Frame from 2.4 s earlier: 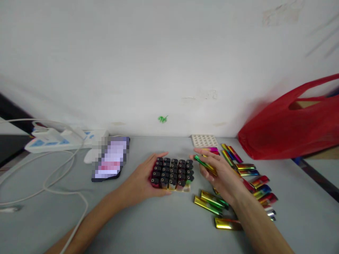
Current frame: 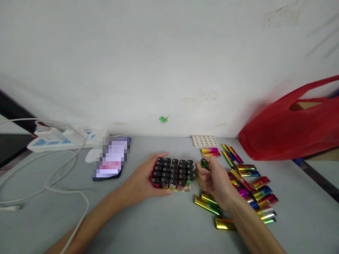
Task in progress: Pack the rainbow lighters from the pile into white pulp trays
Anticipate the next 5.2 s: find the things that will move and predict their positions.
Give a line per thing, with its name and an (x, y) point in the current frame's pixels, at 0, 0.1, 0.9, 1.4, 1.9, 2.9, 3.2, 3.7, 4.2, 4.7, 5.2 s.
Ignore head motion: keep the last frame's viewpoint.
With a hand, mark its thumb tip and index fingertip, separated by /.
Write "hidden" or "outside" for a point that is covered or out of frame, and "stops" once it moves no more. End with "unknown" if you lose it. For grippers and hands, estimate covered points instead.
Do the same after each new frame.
pulp tray filled with lighters: (173, 174) (173, 174) (173, 174) (172, 175) (172, 175) (173, 162) (173, 162) (173, 162) (174, 161) (176, 148) (177, 137)
green-gold lighter: (204, 164) (205, 164) (203, 168) (190, 186) (190, 187) (188, 168) (188, 168) (189, 168) (189, 166) (189, 152) (188, 139)
left hand: (171, 193)/(170, 155) (171, 193)/(170, 155) (171, 193)/(170, 154) (171, 192)/(170, 155) (171, 192)/(170, 154) (172, 176)/(158, 145) (168, 177)/(160, 146) (168, 177)/(160, 146) (168, 175)/(160, 145) (163, 166)/(155, 148) (163, 167)/(157, 153)
right hand: (200, 156)/(208, 174) (200, 157)/(208, 173) (200, 156)/(198, 163) (190, 188)/(192, 184) (189, 192)/(191, 185) (198, 161)/(202, 168) (184, 190)/(187, 197) (179, 181)/(174, 185) (179, 181)/(173, 187) (178, 164)/(176, 170) (178, 152)/(176, 153)

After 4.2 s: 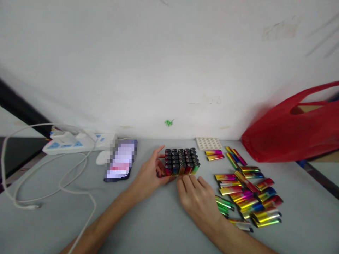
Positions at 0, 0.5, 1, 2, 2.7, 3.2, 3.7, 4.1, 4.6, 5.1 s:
pulp tray filled with lighters: (181, 162) (182, 150) (182, 140) stops
white pulp tray: (209, 143) (209, 143) (209, 143) (209, 143) (208, 142) (211, 141) (176, 183) stops
green-gold lighter: (195, 167) (194, 154) (193, 142) stops
green-gold lighter: (214, 207) (214, 207) (214, 207) (214, 207) (214, 207) (214, 207) (213, 206) (212, 206) (211, 177) (210, 178)
green-gold lighter: (220, 200) (220, 200) (220, 200) (220, 200) (220, 200) (220, 200) (219, 192) (218, 184) (216, 174) (211, 171)
pile of rainbow lighters: (248, 189) (248, 189) (248, 189) (248, 189) (248, 189) (248, 189) (248, 189) (248, 189) (258, 182) (240, 178)
left hand: (175, 177)/(166, 147) (169, 168)/(162, 150) (169, 169)/(163, 155) (169, 169)/(164, 155) (169, 169)/(165, 156) (171, 169)/(168, 157) (174, 170)/(173, 158) stops
right hand: (186, 182)/(180, 188) (183, 166)/(182, 171) (183, 154)/(181, 155) (193, 150)/(192, 152) (200, 144)/(215, 141) (203, 151)/(216, 144) (176, 208)/(175, 178) (205, 209)/(197, 185) (219, 182)/(215, 164) (237, 193)/(244, 170)

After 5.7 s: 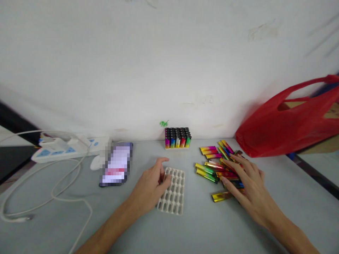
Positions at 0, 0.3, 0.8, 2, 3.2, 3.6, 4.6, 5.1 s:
white pulp tray: (172, 191) (173, 192) (175, 194) (178, 197) (181, 199) stops
green-gold lighter: (207, 176) (207, 176) (200, 179) (194, 166) (204, 165) (204, 165) stops
left hand: (169, 175)/(171, 163) (169, 177)/(173, 173) (172, 178)/(174, 174) (175, 180)/(176, 176) (175, 182)/(175, 179) stops
right hand: (225, 179)/(222, 162) (213, 182)/(210, 175) (203, 182)/(204, 178) (194, 156)/(188, 169) (204, 152)/(209, 175) (203, 154)/(209, 176) (199, 159)/(206, 177) (201, 156)/(206, 177)

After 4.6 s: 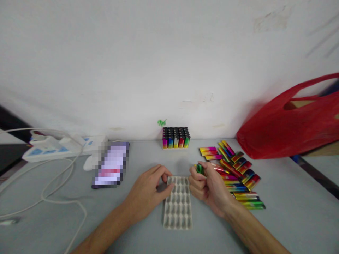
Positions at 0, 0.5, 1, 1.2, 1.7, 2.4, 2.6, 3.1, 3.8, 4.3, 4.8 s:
green-gold lighter: (200, 169) (200, 169) (199, 167) (197, 169) (199, 167) (201, 169) (202, 168) (200, 167) (194, 169) (177, 176) (175, 177)
left hand: (171, 185)/(171, 182) (171, 184)/(171, 182) (171, 185)/(171, 182) (171, 184)/(171, 182) (171, 184)/(171, 182) (172, 184)/(171, 182) (171, 184)/(171, 182) (171, 185)/(171, 183) (172, 186)/(171, 181) (175, 192)/(175, 181) (177, 191)/(176, 181)
right hand: (197, 161)/(204, 180) (199, 158)/(204, 180) (198, 157)/(199, 174) (198, 156)/(193, 168) (199, 155)/(194, 164) (198, 162)/(206, 181) (199, 160)/(206, 179) (199, 158)/(205, 179) (195, 159)/(185, 162) (179, 176)/(175, 173) (178, 179)/(173, 175)

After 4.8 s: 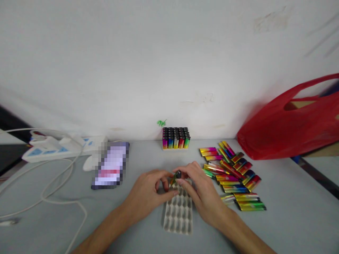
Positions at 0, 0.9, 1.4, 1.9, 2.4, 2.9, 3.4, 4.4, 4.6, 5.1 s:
green-gold lighter: (209, 174) (209, 174) (201, 169) (197, 170) (194, 161) (193, 168) (195, 172) (195, 173) (192, 173) (197, 174)
left hand: (177, 192)/(176, 182) (179, 195)/(171, 190) (179, 194)/(173, 186) (178, 191)/(171, 187) stops
right hand: (178, 180)/(173, 176) (175, 186)/(170, 180) (195, 170)/(194, 165) (194, 169)/(195, 170) (196, 157)/(193, 158) (190, 166)/(185, 168) (195, 160)/(194, 184) (193, 161)/(194, 181) (189, 162)/(189, 182) (191, 164)/(200, 185)

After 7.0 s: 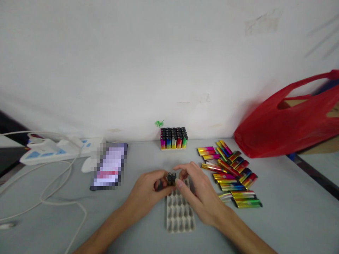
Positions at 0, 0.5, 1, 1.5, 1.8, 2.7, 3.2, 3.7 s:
bunch of green-gold lighters: (249, 203) (250, 204) (249, 191) (228, 156) (227, 149) (240, 145) (235, 155) (210, 160)
pile of rainbow lighters: (230, 171) (230, 171) (230, 171) (230, 171) (230, 171) (230, 171) (230, 171) (217, 176)
right hand: (177, 181)/(173, 172) (243, 200)/(235, 192) (242, 192)/(239, 192) (223, 157)/(228, 161) (223, 151)/(228, 156) (233, 144)/(239, 154) (228, 152)/(231, 159) (205, 159)/(211, 158)

